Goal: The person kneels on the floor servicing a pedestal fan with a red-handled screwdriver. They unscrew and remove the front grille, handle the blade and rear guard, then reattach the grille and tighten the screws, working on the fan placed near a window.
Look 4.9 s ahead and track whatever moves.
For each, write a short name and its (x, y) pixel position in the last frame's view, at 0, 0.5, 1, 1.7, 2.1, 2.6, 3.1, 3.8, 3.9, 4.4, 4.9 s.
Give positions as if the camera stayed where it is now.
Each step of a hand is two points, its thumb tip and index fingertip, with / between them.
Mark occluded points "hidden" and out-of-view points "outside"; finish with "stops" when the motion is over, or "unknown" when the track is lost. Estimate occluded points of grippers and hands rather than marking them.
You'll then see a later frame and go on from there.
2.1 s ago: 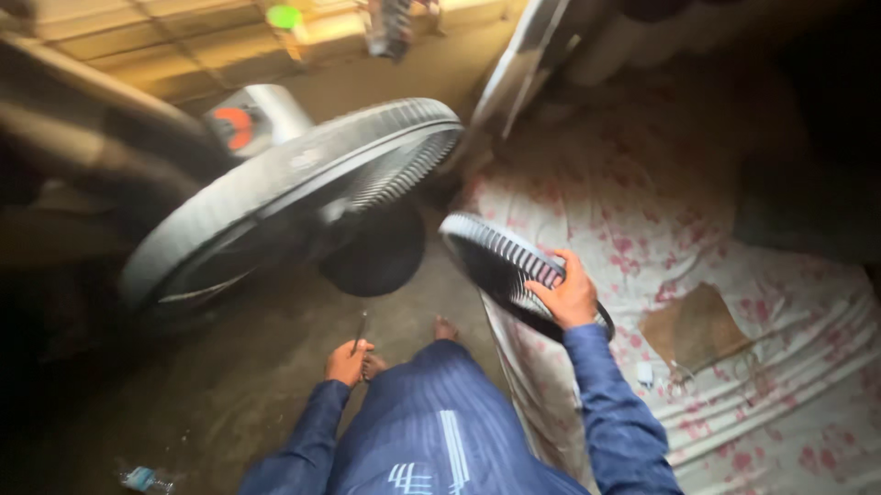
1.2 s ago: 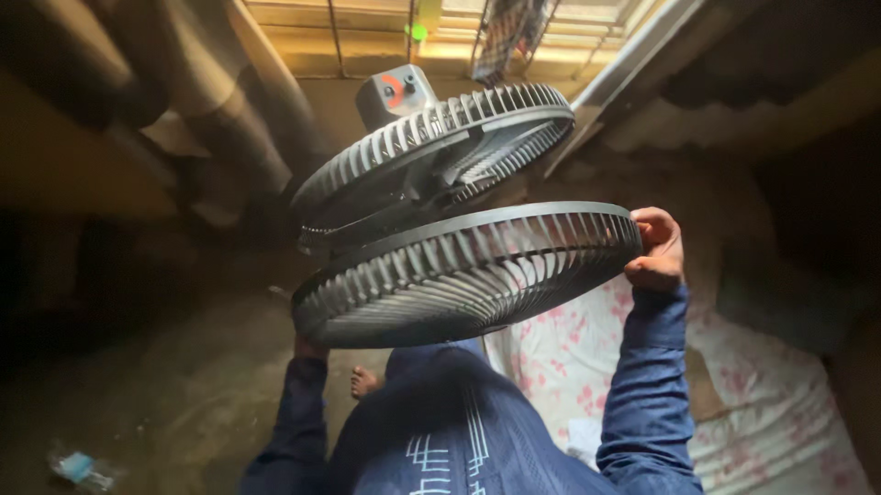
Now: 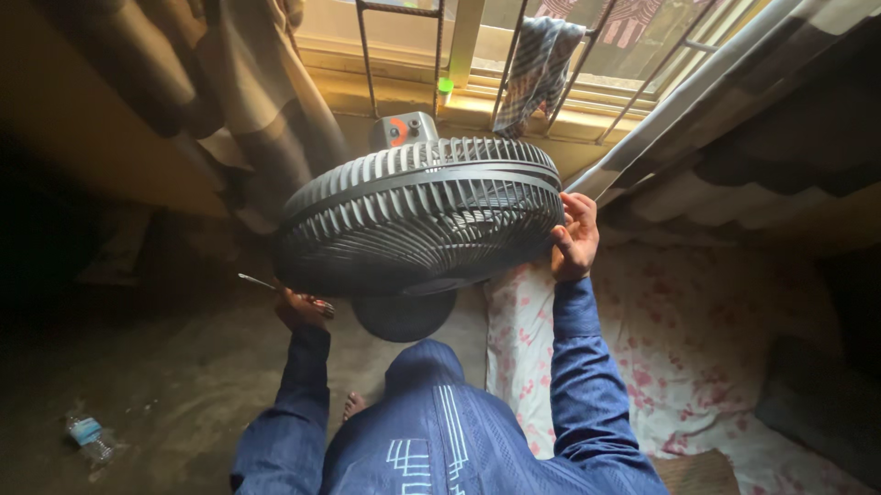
round black front fan grille: (421, 234) (424, 228) (427, 223) (416, 223) (418, 222) (420, 220) (418, 215) (420, 211) (422, 213) (412, 217) (397, 214)
red-handled screwdriver: (290, 296) (297, 293) (305, 289) (295, 280) (292, 274) (288, 260) (326, 270) (329, 256) (337, 260) (386, 275) (396, 278)
left hand: (265, 267)/(290, 285) (277, 269)/(292, 282) (281, 268)/(303, 277) (269, 253)/(292, 261) (273, 239)/(292, 247) (279, 221)/(293, 231) (319, 232)/(327, 243) (336, 214)/(337, 225) (345, 221)/(345, 232) (369, 219)/(365, 230) (380, 223)/(372, 233)
right hand: (559, 231)/(564, 196) (559, 220)/(562, 186) (563, 205)/(563, 175) (551, 215)/(556, 181) (542, 225)/(560, 179) (531, 236)/(563, 167) (527, 235)/(549, 169) (529, 245)/(560, 183) (529, 247)/(560, 186) (522, 256)/(556, 194) (505, 258)/(542, 197)

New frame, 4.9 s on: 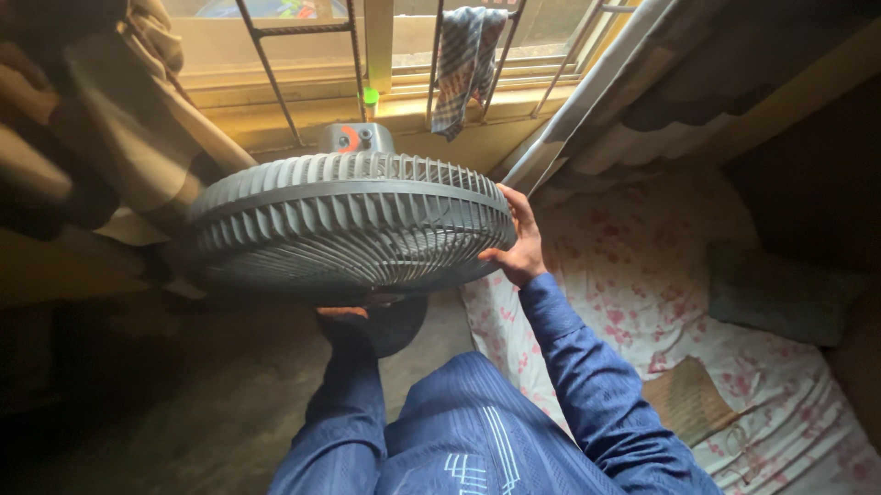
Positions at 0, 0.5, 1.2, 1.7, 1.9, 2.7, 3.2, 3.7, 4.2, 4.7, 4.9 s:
round black front fan grille: (351, 241) (336, 246) (332, 247) (310, 240) (301, 237) (308, 236) (315, 235) (327, 227) (328, 226) (337, 226) (336, 232)
red-handled screwdriver: (366, 301) (334, 317) (287, 340) (145, 307) (132, 297) (143, 301) (152, 296) (165, 295) (171, 305) (183, 312) (181, 316)
left hand: (333, 251)/(325, 262) (384, 257)/(370, 267) (286, 290)/(245, 286) (194, 285)/(133, 242) (188, 275)/(129, 233) (197, 281)/(136, 248) (213, 286)/(150, 258) (232, 290)/(172, 264) (237, 293)/(181, 268) (241, 298)/(179, 277) (245, 301)/(182, 281)
right hand: (482, 261)/(499, 188) (471, 269)/(492, 194) (458, 270)/(483, 196) (435, 257)/(461, 186) (427, 256)/(452, 182) (450, 261)/(474, 209) (456, 245)/(476, 199) (466, 243)/(461, 206) (471, 233)/(451, 206) (466, 217)/(436, 223) (455, 215)/(427, 217)

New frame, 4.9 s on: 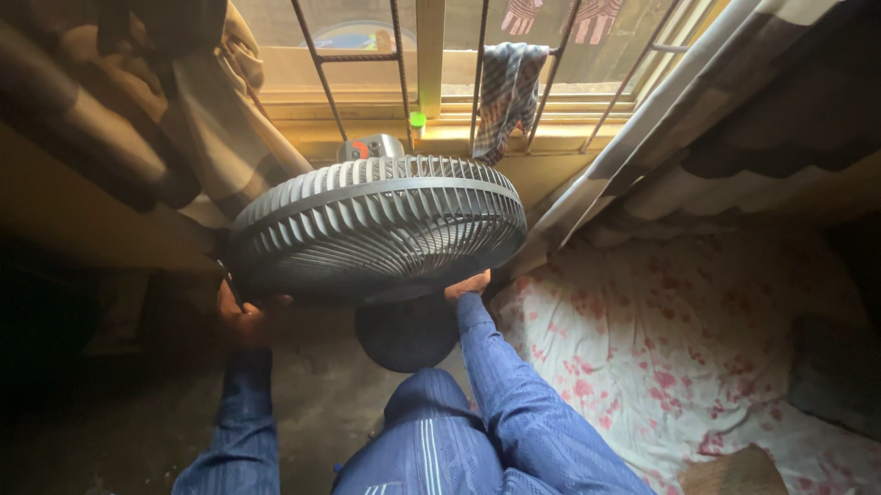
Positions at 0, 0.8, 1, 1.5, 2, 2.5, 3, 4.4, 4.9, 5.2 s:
round black front fan grille: (379, 241) (390, 246) (391, 244) (410, 252) (413, 251) (403, 241) (395, 238) (390, 288) stops
red-handled screwdriver: (234, 293) (244, 296) (246, 301) (261, 312) (268, 324) (265, 294) (263, 276) (418, 348) (482, 373) (455, 375)
left hand: (287, 290)/(242, 263) (297, 290)/(245, 267) (301, 295)/(248, 272) (320, 312)/(259, 288) (329, 324)/(268, 300) (322, 298)/(264, 270) (321, 281)/(260, 253) (435, 333)/(462, 333) (381, 274)/(375, 253) (380, 246)/(385, 231)
right hand: (497, 241)/(468, 239) (476, 251)/(452, 247) (475, 251)/(452, 247) (444, 265)/(423, 264) (440, 274)/(420, 272) (556, 228)/(549, 209) (542, 180)/(528, 172) (447, 403)/(469, 340) (481, 408)/(490, 372) (459, 414)/(468, 379)

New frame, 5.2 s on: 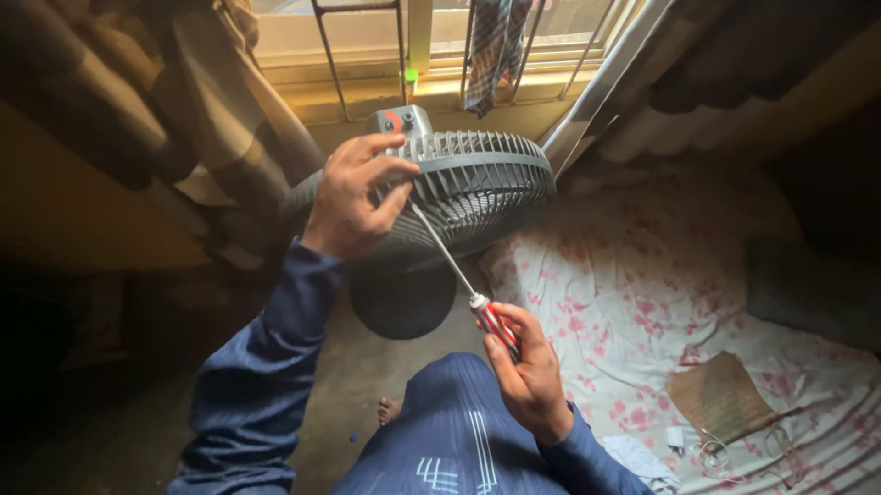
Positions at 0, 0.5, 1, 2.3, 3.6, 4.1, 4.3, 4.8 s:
red-handled screwdriver: (480, 305) (476, 288) (461, 275) (453, 270) (449, 269) stops
left hand: (404, 188)/(408, 172) (395, 174)/(393, 161) (397, 170)/(394, 161) (398, 164)/(395, 156) (401, 156)/(398, 149) stops
right hand: (490, 339)/(494, 307) (487, 319)/(490, 291) (462, 313)/(479, 279) (458, 304)/(471, 278) (448, 316)/(469, 289) (443, 320)/(466, 290) (459, 301)/(465, 275) (444, 312)/(461, 288)

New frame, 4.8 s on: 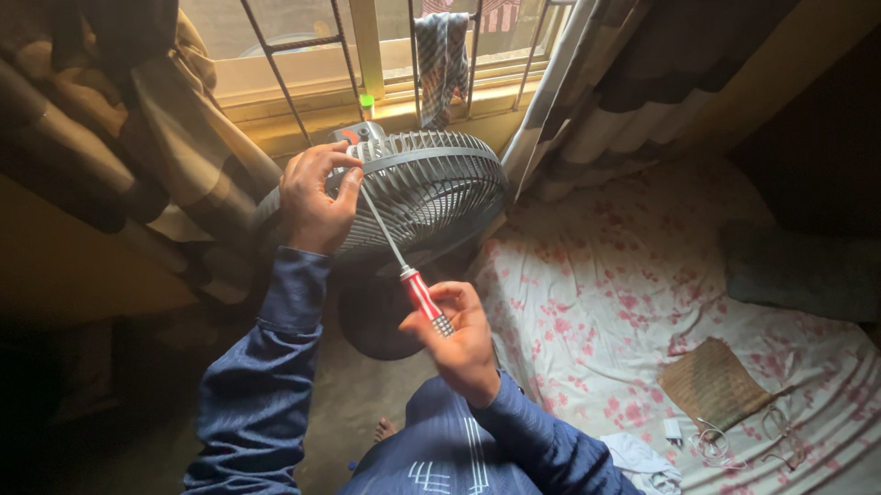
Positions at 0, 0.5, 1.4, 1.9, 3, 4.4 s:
red-handled screwdriver: (410, 276) (408, 270) (411, 262) (407, 264) (406, 260) (497, 303)
left hand: (356, 172)/(354, 166) (350, 168)/(346, 163) (346, 166)/(341, 161) (341, 168)/(337, 163) (336, 167)/(332, 161) (378, 198)/(338, 162)
right hand: (414, 319)/(429, 295) (409, 327)/(435, 290) (425, 316)/(444, 286) (430, 306)/(436, 281) (421, 320)/(429, 288) (505, 346)/(503, 311)

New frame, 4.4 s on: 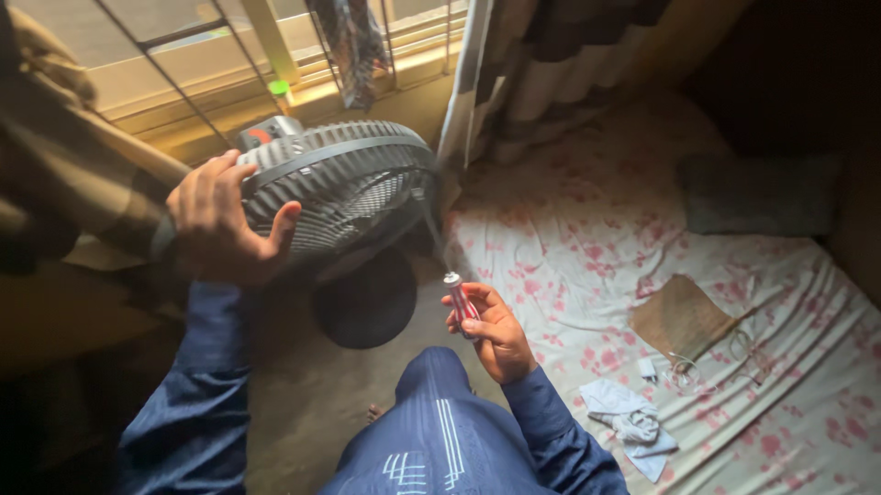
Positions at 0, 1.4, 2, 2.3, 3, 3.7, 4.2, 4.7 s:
red-handled screwdriver: (453, 282) (449, 244) (446, 239) (443, 239) (442, 233) (451, 228) (452, 228) (456, 220)
left hand: (300, 198)/(248, 165) (383, 171)/(380, 142) (322, 230)/(297, 129) (325, 225)/(297, 128) (329, 219)/(301, 121) (332, 212)/(317, 112) (298, 240)/(238, 141) (280, 247)/(216, 161)
right hand: (466, 324)/(461, 289) (455, 261)/(461, 249) (447, 258)/(453, 247) (444, 255)/(448, 249) (441, 259)/(453, 249) (451, 253)/(462, 241) (452, 253)/(465, 242) (462, 238)/(465, 234)

